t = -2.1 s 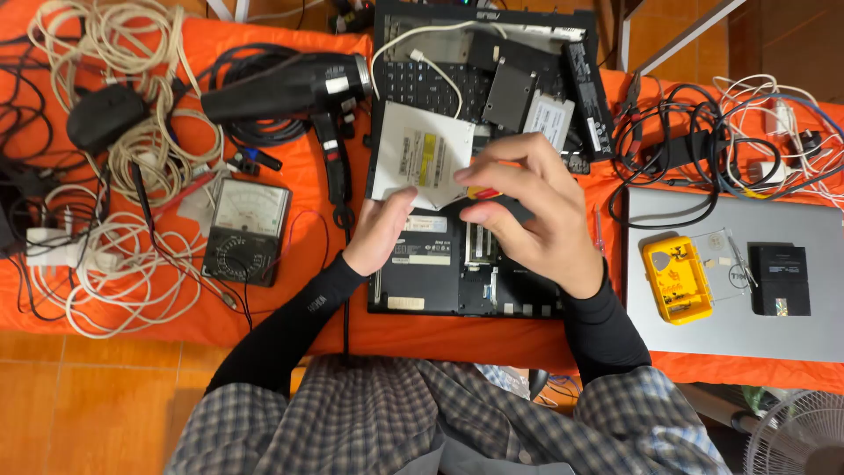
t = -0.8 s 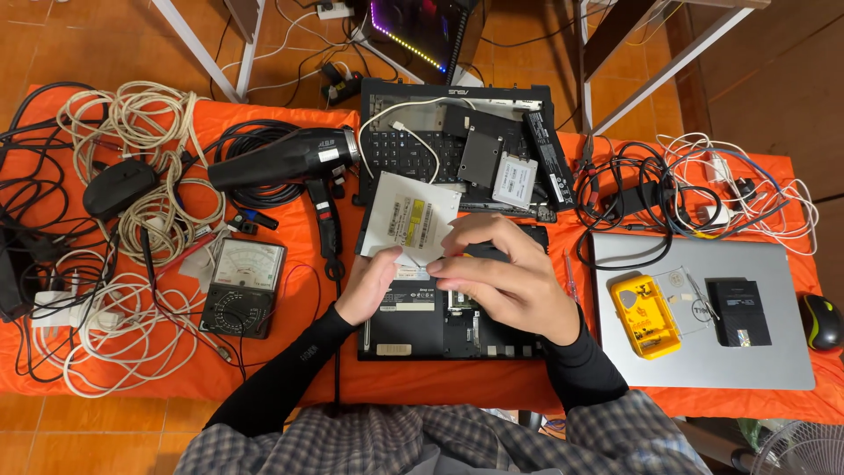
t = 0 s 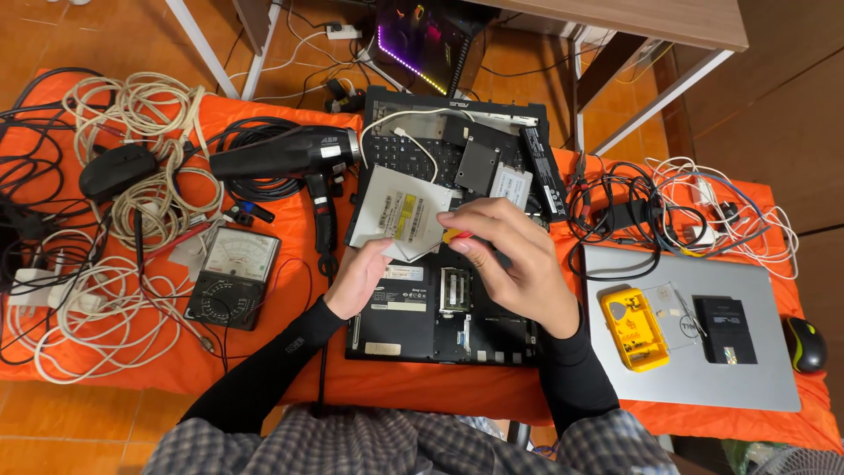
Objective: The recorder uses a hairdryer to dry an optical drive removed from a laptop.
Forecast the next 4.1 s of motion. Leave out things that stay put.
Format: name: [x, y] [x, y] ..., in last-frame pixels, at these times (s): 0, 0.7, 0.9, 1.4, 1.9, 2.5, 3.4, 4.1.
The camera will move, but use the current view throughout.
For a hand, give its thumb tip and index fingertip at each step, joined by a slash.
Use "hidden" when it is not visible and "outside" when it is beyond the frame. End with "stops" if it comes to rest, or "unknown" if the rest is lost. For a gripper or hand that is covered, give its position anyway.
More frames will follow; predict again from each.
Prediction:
red and yellow screwdriver: [456, 236] [462, 245] [459, 253] [459, 252] [462, 246] [464, 242] [467, 238] [487, 236]
right hand: [455, 244]/[448, 222] [453, 259]/[448, 229] [449, 265]/[446, 241] [451, 262]/[445, 237] [453, 261]/[451, 229] [454, 255]/[454, 228] [461, 249]/[459, 225] [470, 259]/[465, 242]

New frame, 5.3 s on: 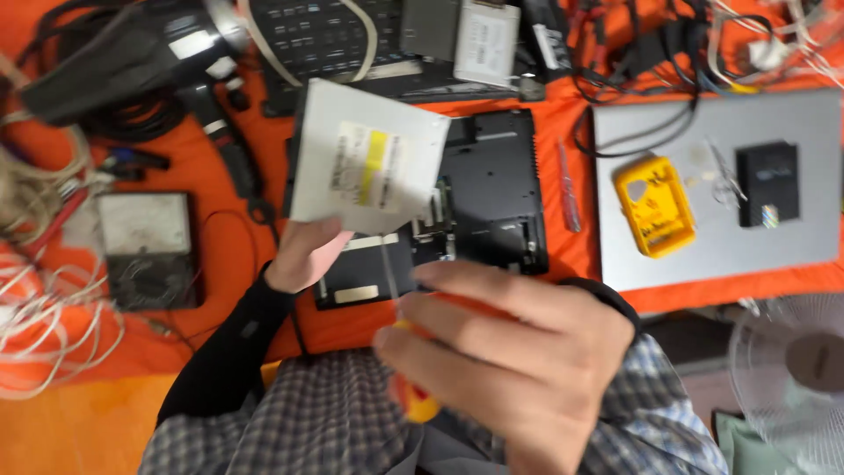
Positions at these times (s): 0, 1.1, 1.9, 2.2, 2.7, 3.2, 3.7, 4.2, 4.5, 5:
red and yellow screwdriver: [411, 369] [396, 270] [402, 285] [398, 281] [400, 278] [395, 275] [399, 271] [403, 251] [397, 256] [394, 269]
left hand: [331, 228]/[345, 165] [345, 210]/[379, 183] [341, 205]/[371, 173] [339, 206]/[370, 173] [337, 205]/[368, 176] [336, 203]/[369, 173] [331, 207]/[361, 170] [327, 200]/[362, 167] stops
right hand: [400, 372]/[414, 314] [406, 289]/[399, 279] [399, 290]/[391, 276] [400, 287]/[388, 272] [400, 285]/[388, 266] [393, 293]/[384, 268] [394, 278]/[392, 257] [398, 261]/[390, 240] [388, 273]/[386, 248] [390, 277]/[385, 260]

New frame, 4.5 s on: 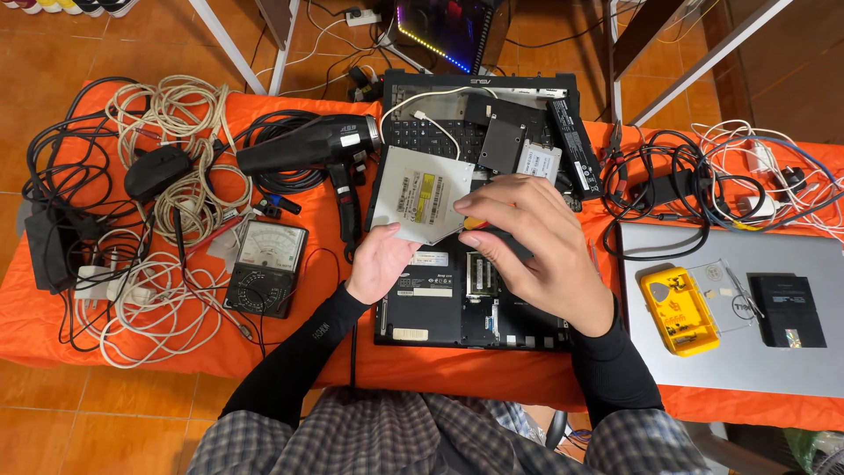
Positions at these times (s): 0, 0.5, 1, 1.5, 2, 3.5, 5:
left hand: [394, 224]/[422, 204] [392, 224]/[421, 205] [392, 224]/[421, 205] [391, 226]/[420, 204] [357, 199]/[411, 184] [356, 201]/[408, 185] [356, 203]/[399, 183]

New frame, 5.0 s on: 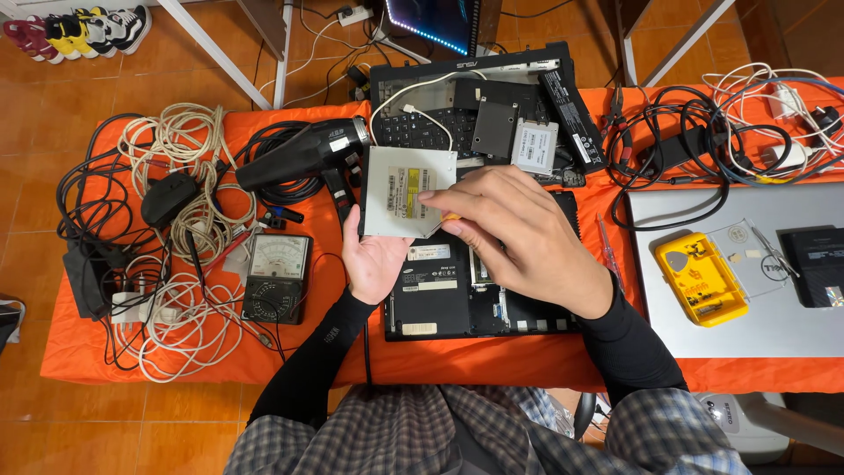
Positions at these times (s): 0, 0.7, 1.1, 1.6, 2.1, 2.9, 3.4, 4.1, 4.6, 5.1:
red and yellow screwdriver: [451, 218] [448, 226] [444, 227] [437, 234] stops
right hand: [444, 232]/[432, 203] [439, 237]/[430, 209] [436, 239]/[426, 211] [431, 244]/[416, 216] [430, 248]/[415, 218] [429, 249]/[411, 220] [429, 249]/[411, 221] [431, 248]/[411, 220] stops

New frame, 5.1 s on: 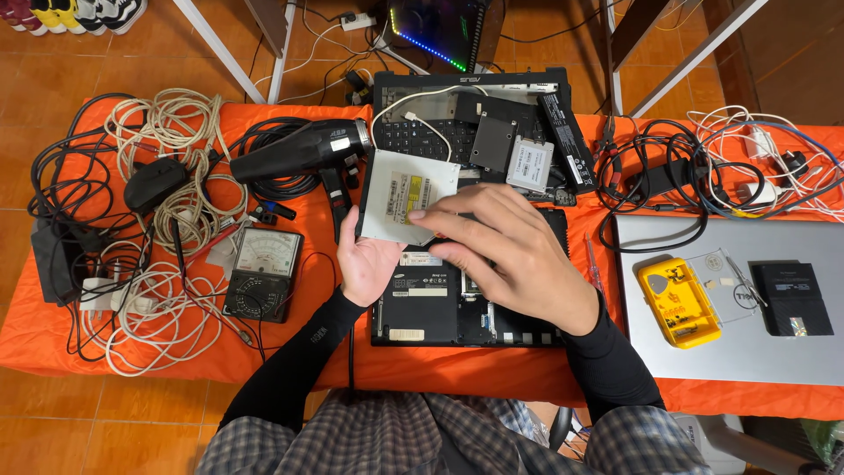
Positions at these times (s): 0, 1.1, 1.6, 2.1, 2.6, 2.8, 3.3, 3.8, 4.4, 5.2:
red and yellow screwdriver: [442, 239] [448, 228] [447, 228] [449, 223] [448, 226] [447, 226] [445, 233] stops
right hand: [436, 254]/[420, 217] [436, 243]/[428, 208] [443, 239]/[429, 209] [445, 235]/[433, 203] [445, 238]/[432, 208] [444, 239]/[431, 207] [443, 242]/[430, 211] stops

